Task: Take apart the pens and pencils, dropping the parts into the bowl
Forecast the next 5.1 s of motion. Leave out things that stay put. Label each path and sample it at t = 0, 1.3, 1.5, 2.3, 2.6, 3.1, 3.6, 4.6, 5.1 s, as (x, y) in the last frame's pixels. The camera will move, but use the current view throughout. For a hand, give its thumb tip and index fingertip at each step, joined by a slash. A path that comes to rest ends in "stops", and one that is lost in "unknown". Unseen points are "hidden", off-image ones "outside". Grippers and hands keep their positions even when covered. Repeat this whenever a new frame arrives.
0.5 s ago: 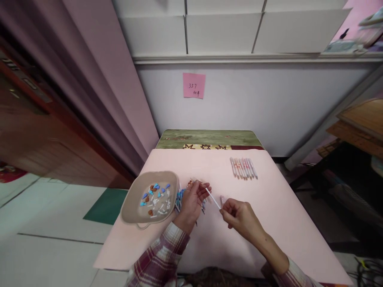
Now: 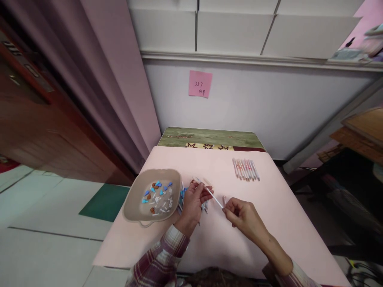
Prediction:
thin white pen refill: (213, 196) (198, 181) (199, 181) (202, 182) (205, 182) (205, 184) (207, 183) hidden hidden
pale pink pen barrel: hidden (211, 193) (211, 192) (226, 191) (229, 192) (227, 196) (219, 189) (216, 188) (215, 188)
left hand: (205, 183)/(204, 186) (193, 178)/(194, 179) (194, 179)/(196, 179) (202, 179)/(201, 181) (206, 180)/(204, 182) (206, 180)/(204, 183) (213, 183)/(211, 184) stops
right hand: (225, 209)/(229, 216) (220, 202)/(225, 204) (214, 198)/(217, 198) (232, 197)/(229, 192) (231, 197)/(230, 192) (229, 199)/(229, 197) (229, 196)/(230, 194) (226, 196)/(225, 199) (226, 196)/(225, 198)

